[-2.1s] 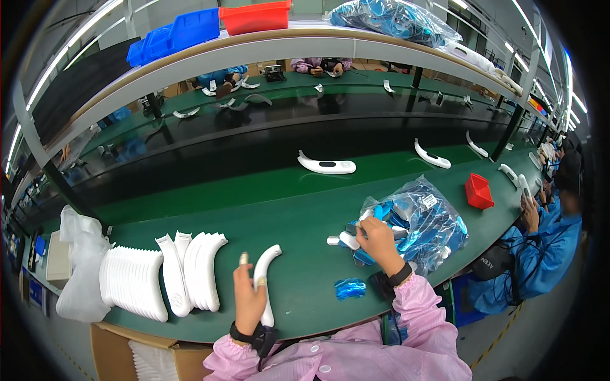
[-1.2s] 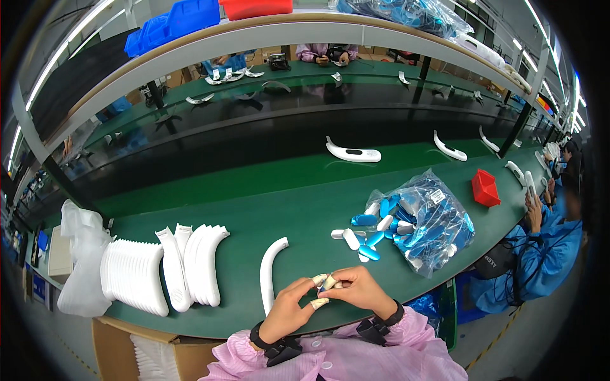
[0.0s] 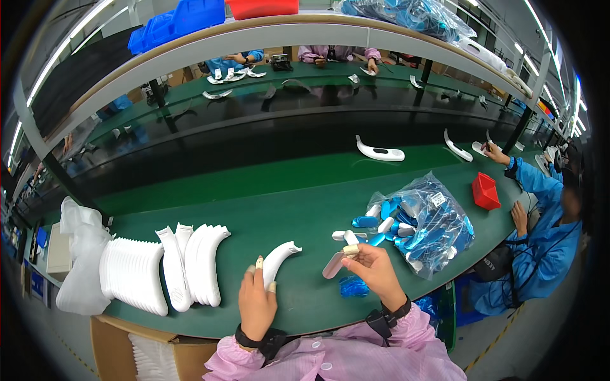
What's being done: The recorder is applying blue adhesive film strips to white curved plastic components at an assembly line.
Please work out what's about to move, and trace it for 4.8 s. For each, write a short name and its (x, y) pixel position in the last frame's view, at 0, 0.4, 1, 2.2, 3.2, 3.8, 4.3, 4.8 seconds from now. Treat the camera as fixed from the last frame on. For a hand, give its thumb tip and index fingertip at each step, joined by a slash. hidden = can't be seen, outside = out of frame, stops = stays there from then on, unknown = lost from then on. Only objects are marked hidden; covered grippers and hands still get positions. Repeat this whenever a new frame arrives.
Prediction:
white curved plastic shell: (272, 267) (302, 278) (310, 279) (392, 145) stops
white curved plastic shell: (173, 269) (173, 269) (173, 269) (176, 250) (220, 265) stops
tinted oval lens: (334, 266) (310, 282) (315, 287) (394, 143) stops
tinted oval lens: hidden hidden hidden (366, 238) (325, 273) (318, 285) (327, 284) (313, 278)
blue protective film: hidden hidden hidden hidden (325, 273) (320, 286) (333, 286) (350, 285)
left hand: (272, 286)/(261, 261) (294, 294)/(287, 260) (314, 304)/(290, 257) (208, 282)/(196, 265) (314, 292)/(310, 267) (321, 295)/(318, 275) (321, 293)/(325, 279) (306, 288)/(313, 273)
right hand: (342, 263)/(340, 252) (316, 280)/(312, 272) (317, 272)/(315, 263) (358, 247)/(362, 238) (333, 269)/(329, 271) (318, 296)/(321, 288) (333, 292)/(339, 286) (349, 293)/(350, 281)

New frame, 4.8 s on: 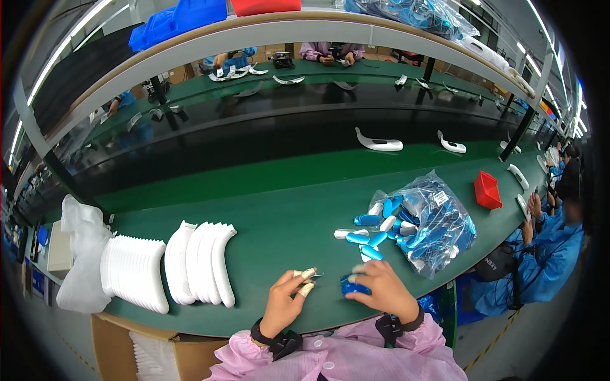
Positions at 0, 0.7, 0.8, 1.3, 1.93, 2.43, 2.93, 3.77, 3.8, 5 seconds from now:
white curved plastic shell: (219, 266) (219, 266) (217, 255) (299, 276) (305, 274) (301, 274) (268, 260) (422, 145) stops
white curved plastic shell: hidden hidden hidden hidden hidden hidden hidden (265, 273) (272, 274) (280, 271)
stack of white curved shells: (193, 263) (193, 263) (193, 263) (193, 263) (193, 263) (193, 263) (193, 263) (242, 269) (248, 271) (247, 274)
tinted oval lens: (314, 276) (332, 267) (330, 266) (306, 287) (308, 285) (306, 287) (270, 266) (409, 145) stops
tinted oval lens: hidden hidden hidden hidden hidden hidden hidden (354, 237) (354, 237) (325, 284)
left hand: (307, 286)/(314, 272) (246, 276)/(230, 252) (236, 278)/(224, 256) (291, 291)/(275, 255) (310, 300)/(286, 256) (306, 301)/(284, 257) (282, 278)/(257, 247) (227, 275)/(210, 261) (235, 278)/(218, 264) (331, 311)/(329, 285)
right hand: (350, 292)/(351, 280) (344, 262)/(343, 256) (342, 262)/(341, 256) (315, 279)/(312, 271) (309, 277)/(315, 267) (310, 271)/(319, 251) (298, 290)/(292, 277) (358, 243)/(359, 237) (358, 242)/(359, 237) (322, 297)/(325, 292)

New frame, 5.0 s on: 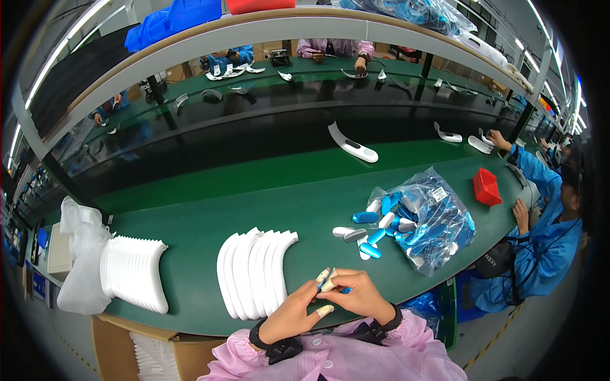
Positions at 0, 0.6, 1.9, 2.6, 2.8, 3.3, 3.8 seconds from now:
white curved plastic shell: (277, 270) (277, 270) (283, 256) (309, 270) (310, 268) (313, 269) (311, 263)
tinted oval lens: (323, 282) (321, 285) (330, 270) (314, 279) (314, 278) (315, 279) (311, 269)
left hand: (329, 309)/(327, 283) (323, 304)/(326, 285) (296, 286)/(282, 258) (301, 284)/(300, 258) (303, 296)/(301, 257) (317, 294)/(305, 258) (308, 285)/(293, 252)
right hand: (320, 296)/(323, 290) (321, 288)/(322, 284) (340, 267)/(338, 257) (317, 271)/(317, 264) (317, 270)/(318, 262) (317, 274)/(320, 264) (319, 273)/(313, 259)

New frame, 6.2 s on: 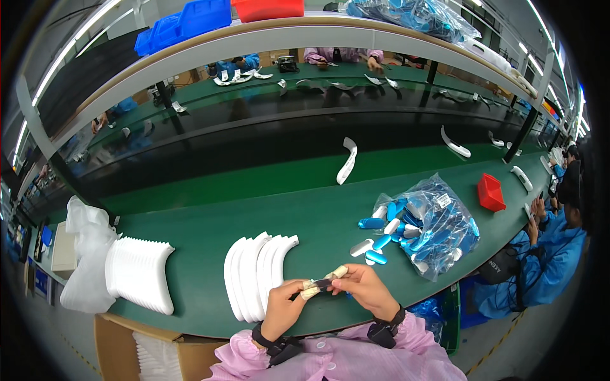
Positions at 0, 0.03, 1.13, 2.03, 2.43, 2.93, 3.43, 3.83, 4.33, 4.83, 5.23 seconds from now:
white curved plastic shell: (277, 267) (277, 267) (313, 279) (313, 278) (298, 235) (419, 151) stops
stack of white curved shells: (249, 275) (249, 275) (249, 275) (249, 275) (249, 275) (243, 262) (244, 273) stops
tinted oval lens: (321, 284) (321, 284) (315, 286) (318, 286) (367, 230) (421, 149) stops
tinted oval lens: hidden hidden hidden hidden hidden (367, 224) (337, 244) (330, 259) (321, 283) (325, 283) (327, 284)
blue protective film: hidden hidden hidden hidden hidden (367, 224) (337, 244) (330, 259) (321, 283) (325, 283) hidden
left hand: (312, 291)/(312, 281) (310, 290)/(310, 280) (302, 287)/(303, 264) (319, 301)/(307, 264) (286, 286)/(278, 263) (277, 282)/(271, 265) (326, 290)/(315, 258) (319, 288)/(306, 261) (323, 297)/(325, 272) (326, 297)/(329, 282) (323, 293)/(330, 272)
right hand: (333, 281)/(329, 277) (336, 278)/(331, 275) (316, 284)/(312, 273) (321, 277)/(319, 264) (321, 262)/(317, 252) (371, 231)/(370, 218) (342, 248)/(345, 246) (331, 265)/(336, 264) (327, 287)/(329, 280) (324, 291)/(327, 284) (324, 290)/(326, 279)

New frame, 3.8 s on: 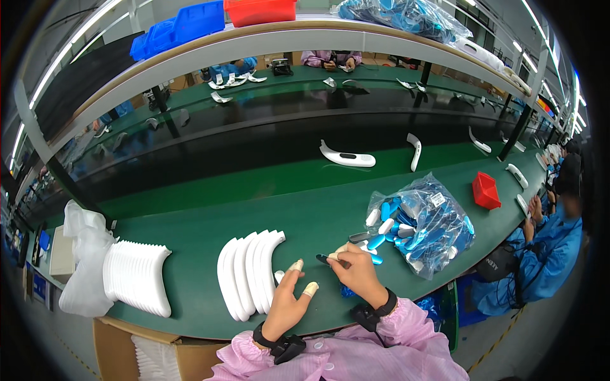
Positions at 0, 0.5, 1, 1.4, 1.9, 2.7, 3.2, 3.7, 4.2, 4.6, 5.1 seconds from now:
white curved plastic shell: (266, 268) (266, 268) (266, 268) (266, 268) (266, 268) (266, 268) (266, 268) (277, 255) (302, 270) (305, 270) (291, 259)
tinted oval lens: (326, 259) (317, 283) (321, 283) (323, 284) (325, 286) (308, 282) (323, 283) (328, 267) (309, 279) (311, 281) (293, 266)
blue protective film: (326, 259) (317, 283) (321, 283) hidden hidden (351, 284) hidden hidden hidden hidden hidden
left hand: (315, 288)/(302, 261) (319, 297)/(320, 272) (322, 297)/(324, 282) (319, 293)/(325, 272) (324, 301)/(326, 277) (303, 290)/(310, 279) (307, 296)/(316, 279) (285, 287)/(279, 261) (295, 285)/(293, 262) (312, 295)/(297, 261) (294, 282)/(282, 255)
right hand: (327, 265)/(332, 264) (323, 287)/(324, 280) (320, 291)/(322, 284) (320, 290)/(322, 279) (322, 290)/(324, 288) (349, 285)/(356, 283) (332, 291)/(332, 275) (335, 265)/(332, 249) (313, 278)/(307, 266) (315, 278)/(317, 263) (305, 297)/(298, 278)

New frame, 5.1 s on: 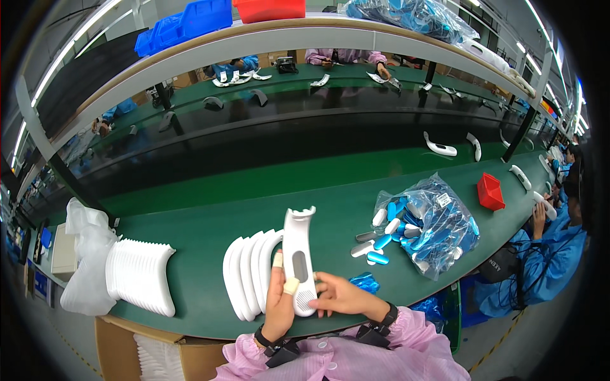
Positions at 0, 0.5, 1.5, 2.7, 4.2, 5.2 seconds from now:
white curved plastic shell: (298, 259) (311, 170) stops
white curved plastic shell: (266, 267) (266, 267) (266, 267) (266, 267) (300, 271) (302, 222)
tinted oval lens: (300, 266) (311, 167) stops
tinted oval lens: (288, 279) (288, 279) (298, 277) (312, 283) (303, 279) (301, 225)
left hand: (301, 282)/(289, 254) (271, 280)/(266, 267) (303, 291)/(297, 273) (306, 289)/(302, 271) (306, 296)/(291, 263) (245, 278)/(220, 258)
right hand: (311, 297)/(304, 278) (320, 243)/(323, 227) (303, 280)/(306, 275) (324, 288)/(324, 278) (307, 283)/(306, 260) (321, 247)/(318, 238)

